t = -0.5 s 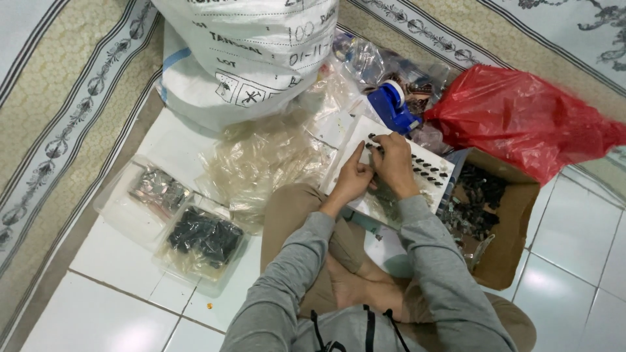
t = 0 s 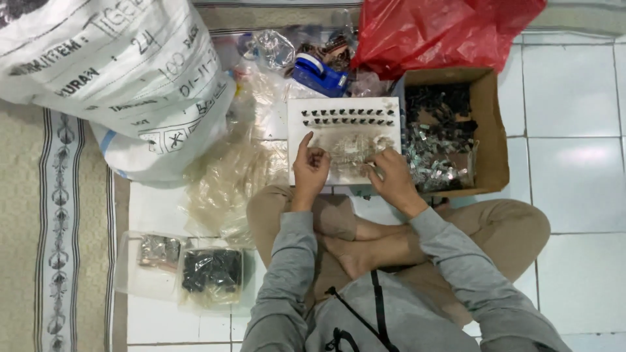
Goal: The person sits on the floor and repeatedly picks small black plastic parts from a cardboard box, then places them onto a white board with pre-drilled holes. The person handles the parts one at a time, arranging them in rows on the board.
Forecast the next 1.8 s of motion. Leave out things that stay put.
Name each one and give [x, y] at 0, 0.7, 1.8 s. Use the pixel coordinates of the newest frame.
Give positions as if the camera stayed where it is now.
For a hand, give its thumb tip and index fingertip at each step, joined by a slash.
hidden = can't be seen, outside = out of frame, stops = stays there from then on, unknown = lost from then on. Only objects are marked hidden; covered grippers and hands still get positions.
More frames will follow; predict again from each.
left hand: [325, 155]/[309, 134] [430, 177]/[432, 169] [429, 158]/[427, 145]
right hand: [368, 167]/[364, 162] [445, 168]/[447, 164] [423, 146]/[422, 150]

